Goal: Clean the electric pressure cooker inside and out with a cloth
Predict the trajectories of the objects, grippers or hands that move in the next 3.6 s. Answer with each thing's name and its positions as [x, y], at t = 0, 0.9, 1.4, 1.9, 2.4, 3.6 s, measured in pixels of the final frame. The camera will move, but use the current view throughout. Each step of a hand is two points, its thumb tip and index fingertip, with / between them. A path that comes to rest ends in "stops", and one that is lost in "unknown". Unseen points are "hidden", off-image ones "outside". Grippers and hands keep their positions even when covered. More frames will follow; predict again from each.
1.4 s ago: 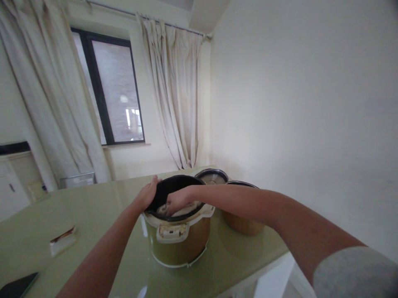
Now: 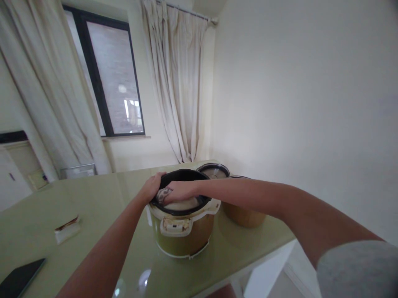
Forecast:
beige patterned cloth: [176, 201] [205, 204] [200, 207] [155, 191] [194, 186] [191, 215]
right hand: [165, 203]/[166, 200] [198, 209]/[192, 197] [191, 214]/[187, 201] [143, 186]/[150, 177] [187, 183]/[188, 177] [174, 226]/[187, 205]

